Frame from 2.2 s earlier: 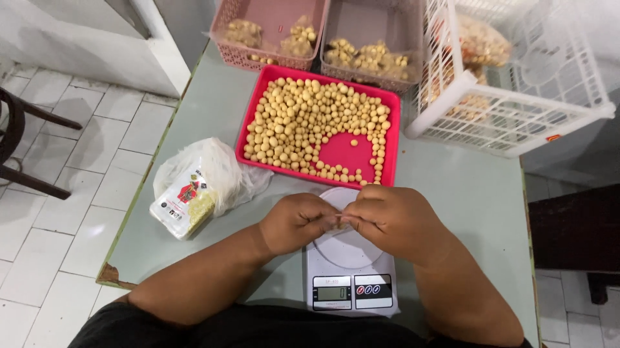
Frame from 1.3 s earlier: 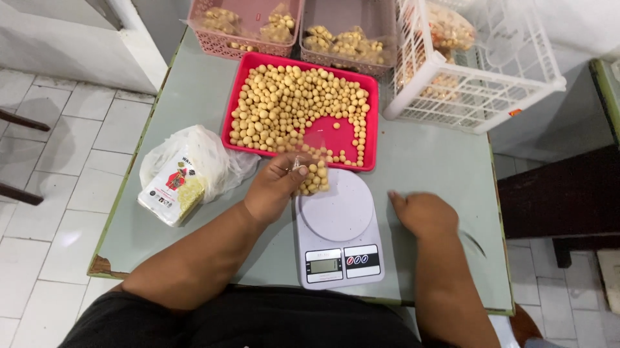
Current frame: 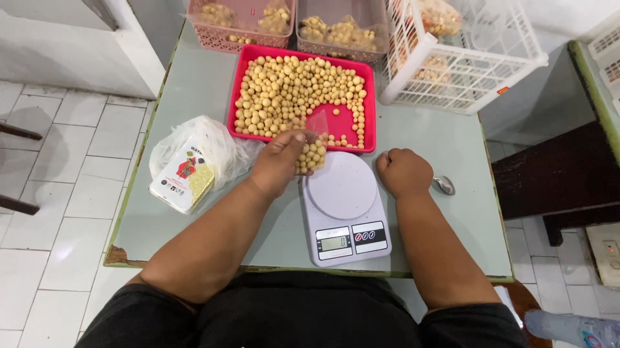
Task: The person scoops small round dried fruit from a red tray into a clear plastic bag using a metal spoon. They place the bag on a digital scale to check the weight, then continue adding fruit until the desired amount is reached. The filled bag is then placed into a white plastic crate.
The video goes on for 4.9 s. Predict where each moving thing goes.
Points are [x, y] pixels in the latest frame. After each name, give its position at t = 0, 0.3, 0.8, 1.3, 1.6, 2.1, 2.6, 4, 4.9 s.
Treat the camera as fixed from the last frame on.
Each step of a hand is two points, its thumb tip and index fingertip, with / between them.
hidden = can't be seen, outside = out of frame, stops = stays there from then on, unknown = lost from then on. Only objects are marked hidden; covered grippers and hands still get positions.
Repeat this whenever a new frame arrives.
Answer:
clear plastic bag of round dried fruit: [311, 151] [307, 157] [319, 166] [329, 107] outside hidden hidden [347, 18] [347, 18]
metal spoon: [437, 182] [438, 186] hidden hidden hidden [394, 5] [397, 8] [387, 161] [387, 162]
left hand: [296, 135]/[310, 135] [320, 163]/[320, 154] [329, 174]/[328, 171] [331, 171]/[317, 139] [324, 164]/[314, 143] [322, 163]/[315, 145] [322, 162]/[316, 148] [290, 163]/[284, 158] [303, 163]/[275, 120]
right hand: [384, 157]/[390, 171] [381, 158]/[394, 167] [339, 168]/[331, 158] [338, 95]/[341, 106] outside [352, 22]/[350, 18] [353, 24]/[351, 25] [418, 131]/[415, 129] [408, 126]/[398, 123]

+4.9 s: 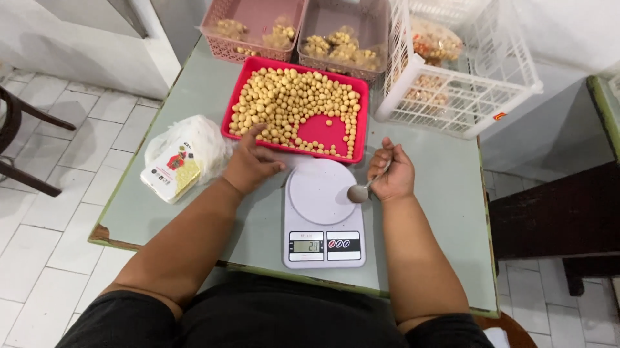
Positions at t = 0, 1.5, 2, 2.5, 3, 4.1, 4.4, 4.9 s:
small clear plastic bag: [290, 164] [302, 170] [295, 156] [301, 163] [305, 169] [316, 194] [319, 194] [308, 175]
metal spoon: [374, 178] [370, 199] [376, 190] [363, 185] [338, 187] [334, 186] [336, 188] [374, 176]
left hand: [284, 168]/[263, 126] [313, 178]/[299, 182] [305, 166]/[294, 170] [308, 174]/[301, 173] [313, 179]/[298, 178] [319, 219]/[314, 164] [309, 200]/[319, 168] [300, 181]/[306, 157]
right hand: [397, 145]/[386, 141] [431, 171]/[397, 169] [457, 203]/[424, 189] [424, 244]/[393, 216] [343, 201]/[337, 194] [345, 192]/[335, 185] [351, 195]/[339, 188] [419, 161]/[399, 156]

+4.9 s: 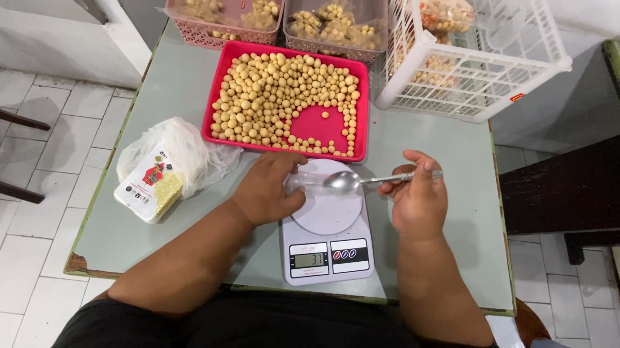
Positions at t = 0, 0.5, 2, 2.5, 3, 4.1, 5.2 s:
small clear plastic bag: [307, 182] [288, 147] [295, 154] [289, 146] [281, 145] [289, 147] [290, 148]
metal spoon: [382, 179] [370, 149] [359, 126] [367, 110] [339, 128] [360, 112] [365, 111]
left hand: [298, 189]/[303, 162] [285, 158]/[284, 150] [296, 171]/[286, 148] [287, 166]/[288, 148] [284, 158]/[282, 140] [285, 166]/[284, 148] [290, 167]/[283, 149]
right hand: [433, 161]/[410, 154] [388, 146]/[390, 139] [385, 95]/[379, 97] [403, 93]/[395, 93] [352, 111]/[349, 111] [395, 98]/[389, 99] [392, 98]/[396, 91]

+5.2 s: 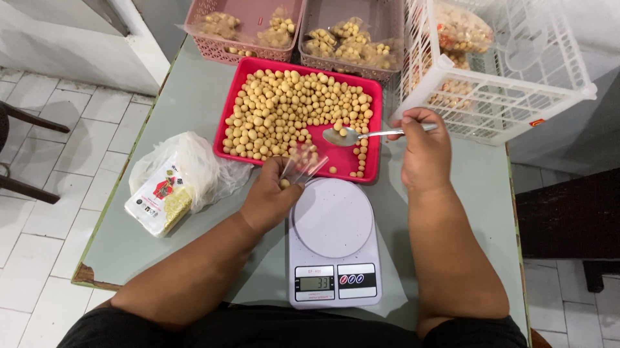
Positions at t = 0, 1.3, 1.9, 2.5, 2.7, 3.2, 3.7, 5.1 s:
small clear plastic bag: [300, 168] [286, 161] [301, 170] [301, 175] [301, 174] [297, 200] [315, 181] [288, 163]
metal spoon: [378, 133] [344, 153] [379, 135] [362, 156] [351, 165] [356, 173] hidden [350, 144]
left hand: [299, 187]/[293, 168] [290, 181]/[285, 161] [299, 193]/[295, 169] [301, 196]/[302, 174] [301, 193]/[306, 167] [283, 208]/[322, 196] [258, 168]/[306, 176] [250, 153]/[278, 172]
right hand: [406, 121]/[410, 115] [355, 145]/[353, 138] [405, 121]/[408, 115] [384, 138]/[384, 131] [367, 164]/[365, 156] [360, 177]/[356, 166] [342, 177]/[348, 187] [372, 126]/[369, 125]

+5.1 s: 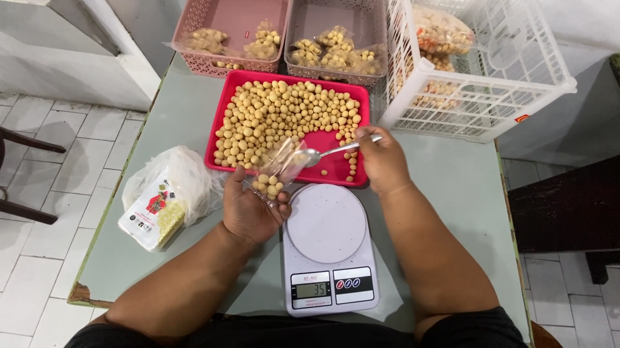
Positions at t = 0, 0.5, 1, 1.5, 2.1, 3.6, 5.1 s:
small clear plastic bag: [278, 171] [283, 172] [276, 167] [273, 168] [282, 171] [279, 169] [256, 158]
metal spoon: [339, 149] [374, 136] [358, 126] [333, 151] [366, 137] [373, 132] [342, 152]
left hand: [240, 163]/[269, 180] [247, 165]/[272, 180] [244, 165]/[273, 173] [241, 166]/[271, 171] [248, 166]/[274, 177] [252, 165]/[276, 173] [242, 158]/[261, 167]
right hand: [360, 131]/[357, 129] [413, 111]/[409, 110] [394, 123]/[390, 115] [353, 134]/[351, 134] [401, 115]/[398, 114] [408, 113]/[403, 110] [355, 140]/[351, 132]

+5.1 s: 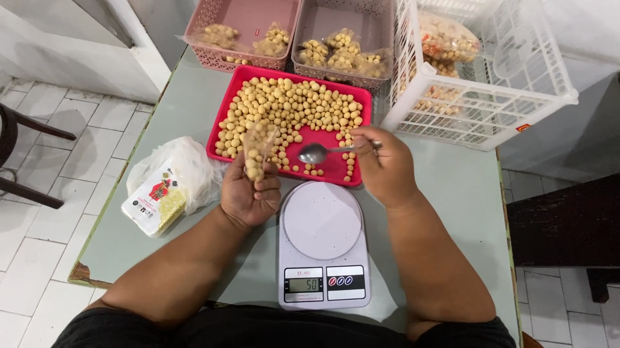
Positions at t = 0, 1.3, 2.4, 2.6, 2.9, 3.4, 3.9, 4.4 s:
small clear plastic bag: [257, 152] [282, 165] [263, 155] [264, 157] [272, 161] [289, 170] [278, 165] [301, 184]
metal spoon: [341, 150] [371, 140] [325, 149] [330, 149] [355, 138] [358, 145] [393, 148] hidden
left hand: [243, 151]/[262, 160] [249, 159]/[279, 163] [240, 159]/[268, 153] [241, 159]/[270, 155] [246, 159]/[272, 162] [261, 170]/[287, 166] [271, 190]/[289, 160] [269, 196]/[311, 174]
right hand: [354, 138]/[351, 131] [412, 114]/[406, 116] [341, 139]/[339, 139] [353, 133]/[350, 135] [385, 120]/[382, 122] [392, 123]/[386, 125] [408, 209]/[395, 186] [337, 181]/[332, 178]

